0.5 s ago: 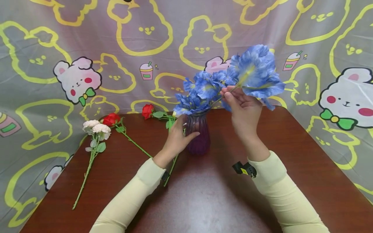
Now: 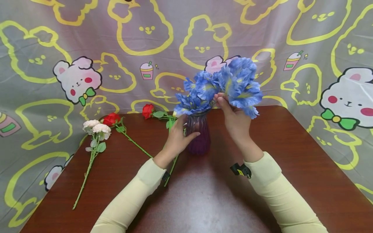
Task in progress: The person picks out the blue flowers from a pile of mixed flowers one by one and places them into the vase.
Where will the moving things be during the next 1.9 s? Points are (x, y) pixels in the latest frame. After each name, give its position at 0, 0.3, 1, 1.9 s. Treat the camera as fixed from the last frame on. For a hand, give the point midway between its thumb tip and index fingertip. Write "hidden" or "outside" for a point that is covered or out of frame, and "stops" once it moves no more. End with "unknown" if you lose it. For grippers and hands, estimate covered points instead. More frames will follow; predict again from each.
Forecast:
blue artificial flower: (240, 85) (234, 92) (229, 97) (223, 103)
right hand: (218, 95) (216, 97) (216, 101) (216, 112)

